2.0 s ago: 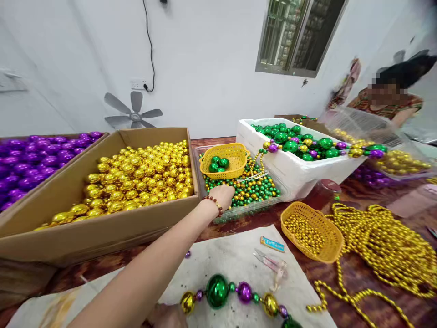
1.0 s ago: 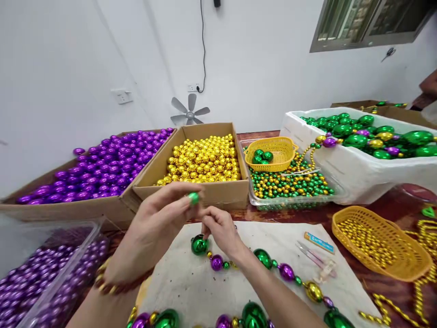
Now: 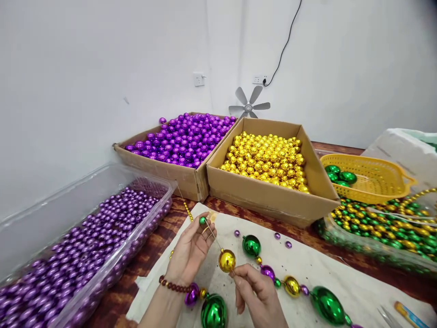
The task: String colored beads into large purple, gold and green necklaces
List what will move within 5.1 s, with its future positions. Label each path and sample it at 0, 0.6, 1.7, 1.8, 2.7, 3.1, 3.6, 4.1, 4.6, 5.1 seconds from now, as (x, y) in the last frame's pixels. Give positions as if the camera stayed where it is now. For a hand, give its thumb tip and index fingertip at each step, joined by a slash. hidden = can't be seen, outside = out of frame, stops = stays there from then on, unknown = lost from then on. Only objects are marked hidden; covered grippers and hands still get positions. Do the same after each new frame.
purple, gold and green bead necklace: (273, 290) (273, 290) (273, 295) (273, 293) (275, 295) (254, 281) (242, 278) (257, 304) (251, 303) (255, 307)
small green bead: (203, 221) (217, 232) hidden hidden (215, 241) stops
large gold bead: (227, 261) (223, 246) hidden hidden (225, 243) stops
long thin beading needle: (216, 240) (230, 245) (264, 197) (267, 194) (317, 252) (338, 277) stops
left hand: (203, 222)/(205, 214) (213, 225)/(217, 225) (245, 228)/(247, 237) (243, 228)/(245, 233) (221, 212)/(222, 216) (221, 214)/(222, 219) (187, 197)/(185, 194) (203, 249)/(205, 246) (207, 242)/(209, 239) (200, 227)/(202, 225)
right hand: (235, 273)/(230, 285) (231, 255)/(229, 242) (258, 205)/(253, 211) (266, 204)/(260, 210) (351, 276)/(353, 285) (229, 223)/(222, 209) (232, 209)/(233, 215) (237, 211)/(233, 217) (224, 220)/(221, 225) (240, 223)/(238, 228)

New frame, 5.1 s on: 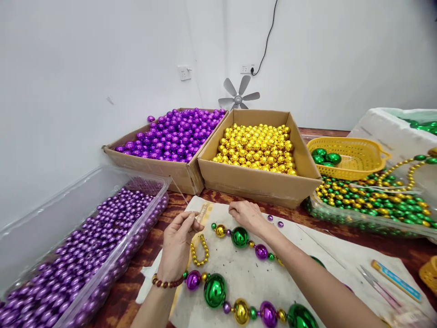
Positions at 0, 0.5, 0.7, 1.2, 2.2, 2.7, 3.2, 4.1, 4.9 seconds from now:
purple, gold and green bead necklace: (249, 278) (250, 276) (251, 276) (274, 286) hidden hidden (278, 285) (250, 274) (248, 274)
pink thread snips: (382, 290) (382, 290) (382, 290) (382, 290) (382, 290) (363, 263) (344, 237) (228, 208) (225, 214)
left hand: (194, 215)/(197, 214) (222, 232)/(223, 222) (221, 230)/(223, 223) (220, 226)/(221, 229) unknown
right hand: (234, 210)/(233, 214) (217, 218)/(215, 220) (214, 208)/(215, 210) (233, 204)/(233, 205) (259, 204)/(254, 201) (409, 305)/(398, 294) (355, 250)/(342, 240) (232, 212)/(230, 210) (227, 215)/(231, 218)

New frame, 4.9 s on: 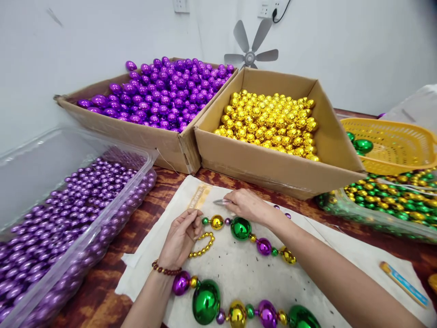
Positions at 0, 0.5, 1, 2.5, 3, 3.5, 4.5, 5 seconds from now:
purple, gold and green bead necklace: (249, 278) (278, 284) (276, 289) (233, 275) (234, 281) (235, 276) (240, 283) (240, 285)
small green bead: (206, 221) (206, 221) (206, 221) (206, 221) (206, 221) (212, 225) (220, 232) (216, 212)
large gold bead: (216, 222) (216, 222) (216, 222) (216, 222) (217, 227) (218, 232) (222, 238) (223, 217)
pink thread snips: (224, 202) (361, 243) hidden (372, 277) stops
left hand: (197, 213)/(201, 214) (200, 210)/(201, 207) (203, 208)/(206, 208) (194, 213)/(195, 221) (195, 214)/(194, 222) (193, 212)/(199, 213) (201, 217)/(203, 221) (188, 204)/(193, 209)
right hand: (226, 203)/(230, 206) (366, 253)/(362, 245) (341, 241)/(336, 234) (205, 202)/(203, 205) (208, 230)/(207, 233) (202, 218)/(199, 221) (207, 227)/(199, 222) (227, 213)/(228, 220)

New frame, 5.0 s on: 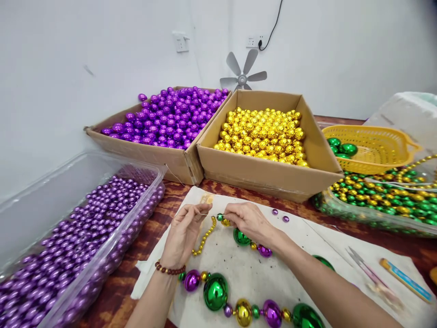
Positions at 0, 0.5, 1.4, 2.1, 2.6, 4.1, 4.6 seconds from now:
purple, gold and green bead necklace: (242, 278) outside hidden hidden hidden hidden hidden
small green bead: (220, 217) (252, 242) hidden hidden hidden hidden hidden
large gold bead: (226, 221) (260, 249) hidden hidden hidden hidden hidden
left hand: (195, 209)/(199, 213) (224, 200)/(227, 208) unknown
right hand: (229, 216)/(230, 222) (287, 254)/(283, 263) unknown

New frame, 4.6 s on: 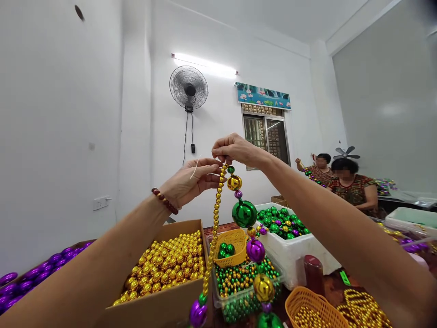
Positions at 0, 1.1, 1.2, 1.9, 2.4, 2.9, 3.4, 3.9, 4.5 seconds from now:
purple, gold and green bead necklace: (242, 246) (226, 325) outside outside outside outside outside outside outside
small green bead: (231, 169) hidden hidden outside outside outside outside outside outside
large gold bead: (234, 183) (209, 272) (207, 296) outside outside outside outside outside outside
left hand: (222, 168)/(224, 166) (221, 244)/(220, 248) (218, 260)/(218, 263) (206, 315)/(205, 325) outside outside outside outside outside
right hand: (214, 156)/(216, 160) (208, 233)/(210, 239) (205, 246)/(208, 253) outside outside outside outside outside outside

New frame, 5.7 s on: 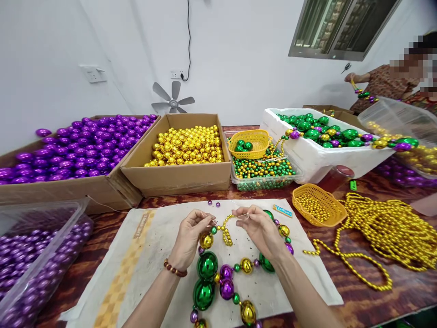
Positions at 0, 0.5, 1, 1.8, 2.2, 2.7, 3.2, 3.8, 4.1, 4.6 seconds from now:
purple, gold and green bead necklace: (232, 269) (247, 250) (265, 239) (242, 256) (242, 260) (240, 261) (242, 259) (244, 254) (245, 253) (238, 256)
large gold bead: (206, 241) (212, 245) (213, 244) (214, 242) (214, 240) (214, 239) (215, 236) (212, 242) (215, 240) (211, 242)
left hand: (212, 219)/(208, 220) (218, 218)/(215, 224) (227, 215)/(222, 218) (217, 219)/(214, 223) (216, 226)/(211, 227) (219, 225)/(217, 226) (210, 215)/(207, 217) (220, 221)/(215, 223) (225, 221)/(219, 222) (218, 216)/(210, 219)
right hand: (250, 216)/(249, 218) (243, 228)/(239, 228) (246, 217)/(246, 216) (224, 221)/(221, 225) (223, 219)/(219, 222) (218, 224)/(215, 225) (241, 217)/(241, 217) (223, 205)/(221, 206) (243, 201)/(241, 201) (274, 215)/(274, 216)

